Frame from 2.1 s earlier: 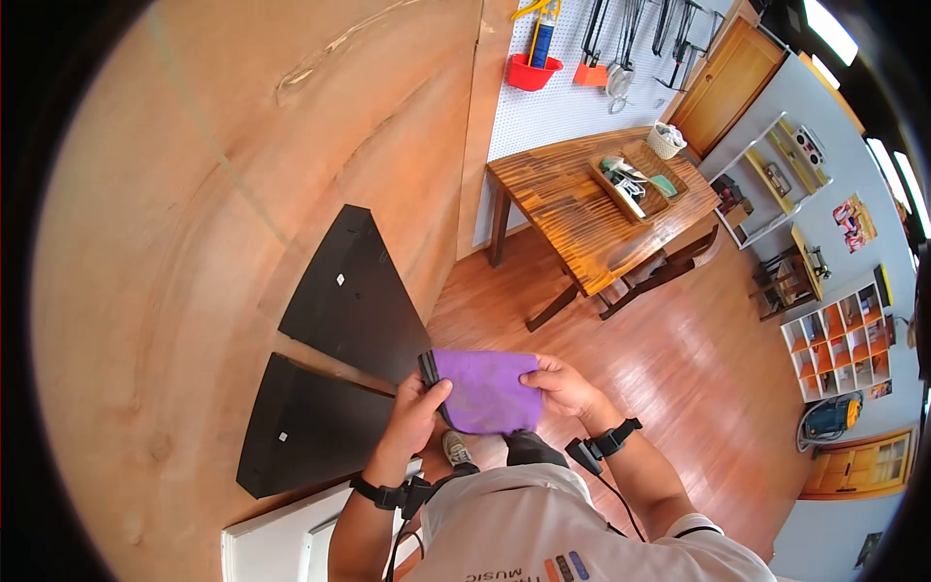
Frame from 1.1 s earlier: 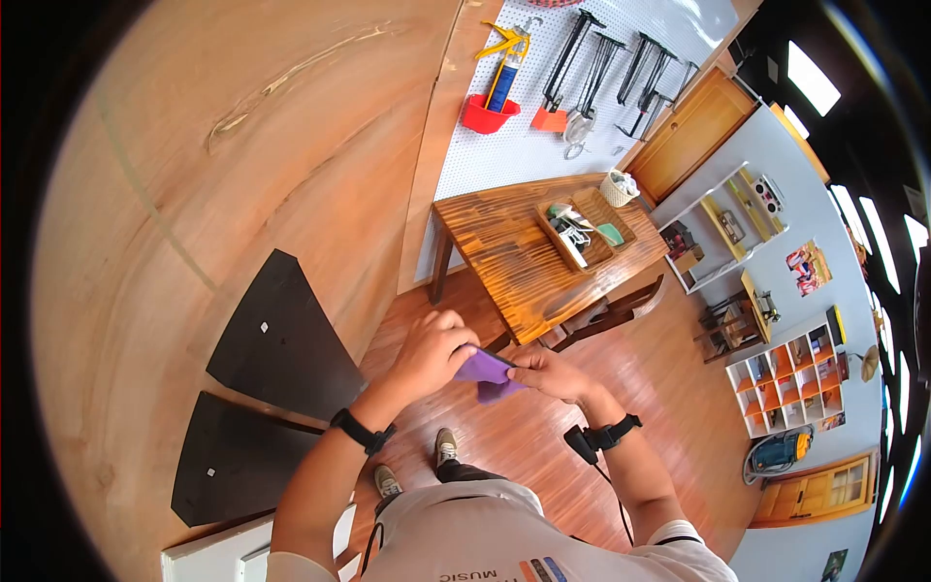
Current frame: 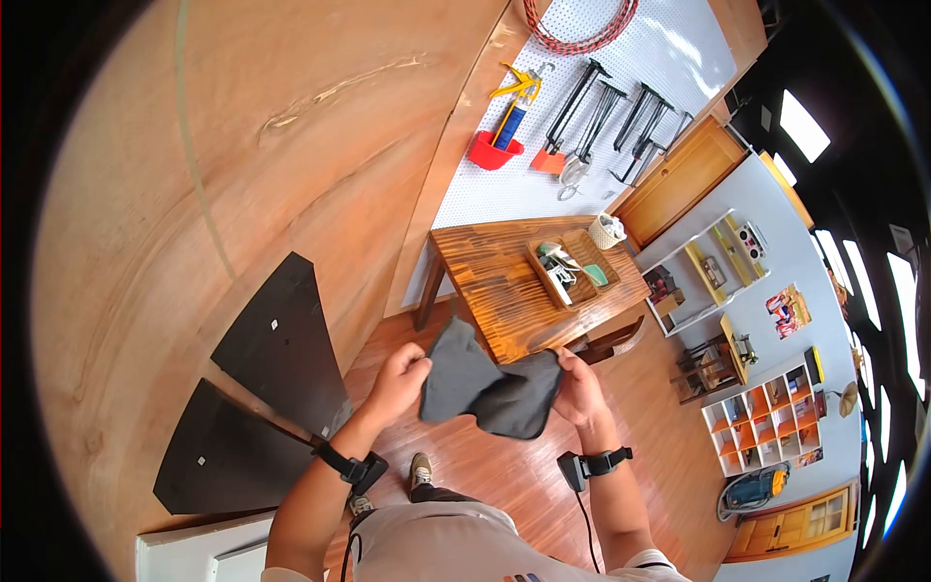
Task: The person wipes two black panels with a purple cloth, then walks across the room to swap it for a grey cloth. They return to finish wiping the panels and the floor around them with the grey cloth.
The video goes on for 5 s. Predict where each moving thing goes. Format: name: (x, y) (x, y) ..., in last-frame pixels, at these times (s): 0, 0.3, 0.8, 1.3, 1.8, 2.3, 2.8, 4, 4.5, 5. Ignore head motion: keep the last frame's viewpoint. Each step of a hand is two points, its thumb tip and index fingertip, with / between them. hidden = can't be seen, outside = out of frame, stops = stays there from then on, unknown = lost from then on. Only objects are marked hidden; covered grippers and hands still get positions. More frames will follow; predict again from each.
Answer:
purple and grey cloth: (490, 388) (504, 396) (541, 391) (468, 417) (490, 398) (507, 399) (522, 410) (496, 446) (527, 491) (625, 469)
left hand: (429, 361)/(426, 368) (451, 380)/(440, 365) (480, 386)/(478, 378) (503, 381)/(503, 379) (486, 413)/(478, 388) (475, 407)/(474, 387) (496, 426)/(495, 408) (476, 449)/(482, 428) (513, 485)/(510, 478) (616, 461)/(611, 454)
right hand: (556, 358)/(550, 355) (561, 348)/(552, 343) (617, 347)/(611, 338) (483, 417)/(474, 396) (492, 380)/(478, 390) (526, 372)/(512, 376) (531, 404)/(521, 396) (515, 448)/(520, 440) (531, 498)/(533, 487) (631, 469)/(621, 468)

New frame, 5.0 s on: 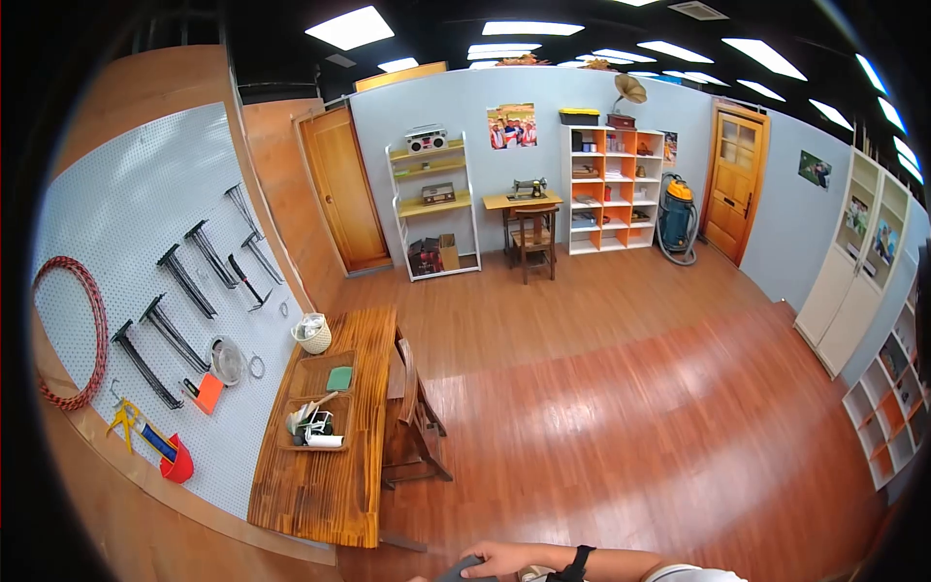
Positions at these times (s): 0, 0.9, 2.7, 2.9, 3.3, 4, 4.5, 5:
purple and grey cloth: (465, 570) (383, 445) hidden hidden hidden (587, 349) (576, 339) (571, 340)
left hand: outside/(434, 581) (366, 448)/(364, 448) unknown
right hand: (466, 569)/(464, 570) (393, 439)/(393, 444) unknown

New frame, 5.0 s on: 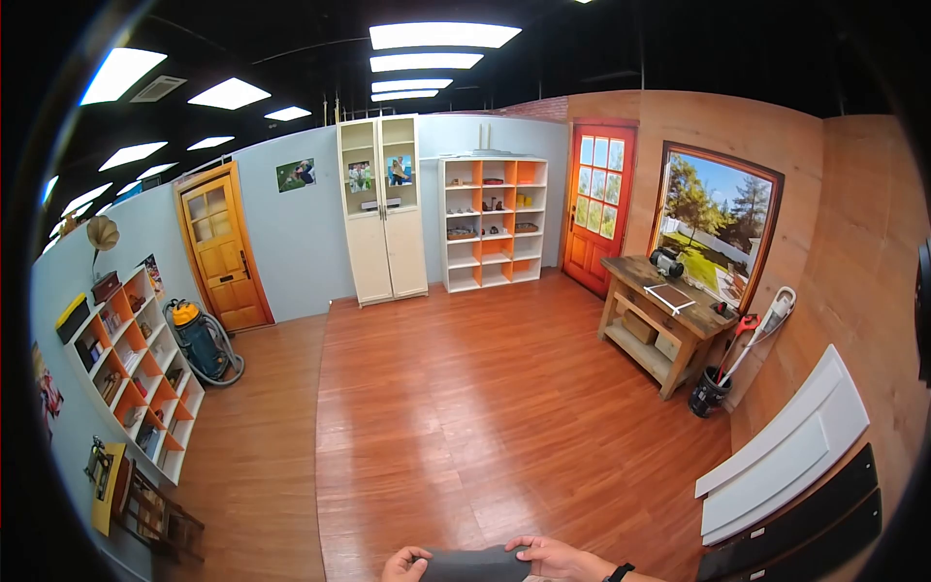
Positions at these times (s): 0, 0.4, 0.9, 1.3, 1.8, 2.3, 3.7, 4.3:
left hand: (427, 561)/(428, 553) (428, 560)/(430, 552) (425, 567)/(425, 558) (422, 569)/(422, 559) outside/(429, 572) (423, 572)/(424, 567) (404, 570)/(404, 567) outside/(475, 579)
right hand: (518, 559)/(505, 552) (533, 535)/(528, 526) (532, 540)/(524, 536) (537, 534)/(529, 528) (537, 547)/(527, 543) (539, 540)/(532, 537) (517, 558)/(517, 558) (480, 580)/(475, 569)

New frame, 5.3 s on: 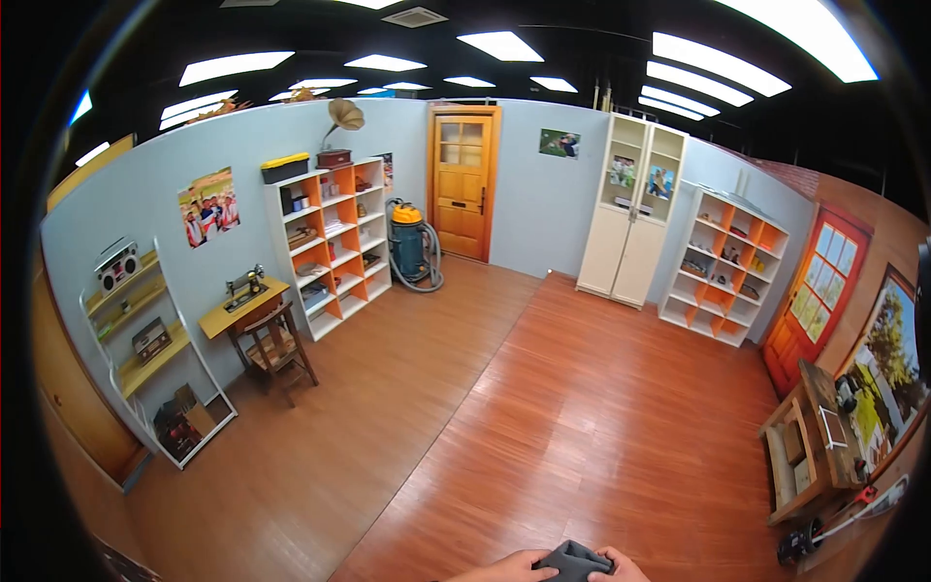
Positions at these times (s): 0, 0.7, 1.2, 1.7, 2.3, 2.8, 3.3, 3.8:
purple and grey cloth: (573, 562) (553, 561) (500, 547) (520, 581) outside (753, 566) outside outside
left hand: (559, 574)/(565, 566) (515, 569)/(512, 565) (473, 565)/(452, 539) outside outside (766, 560)/(761, 563) outside unknown
right hand: (590, 578)/(592, 564) (580, 553)/(574, 552) (511, 532)/(505, 536) (499, 571)/(498, 576) outside (750, 571)/(744, 571) outside outside

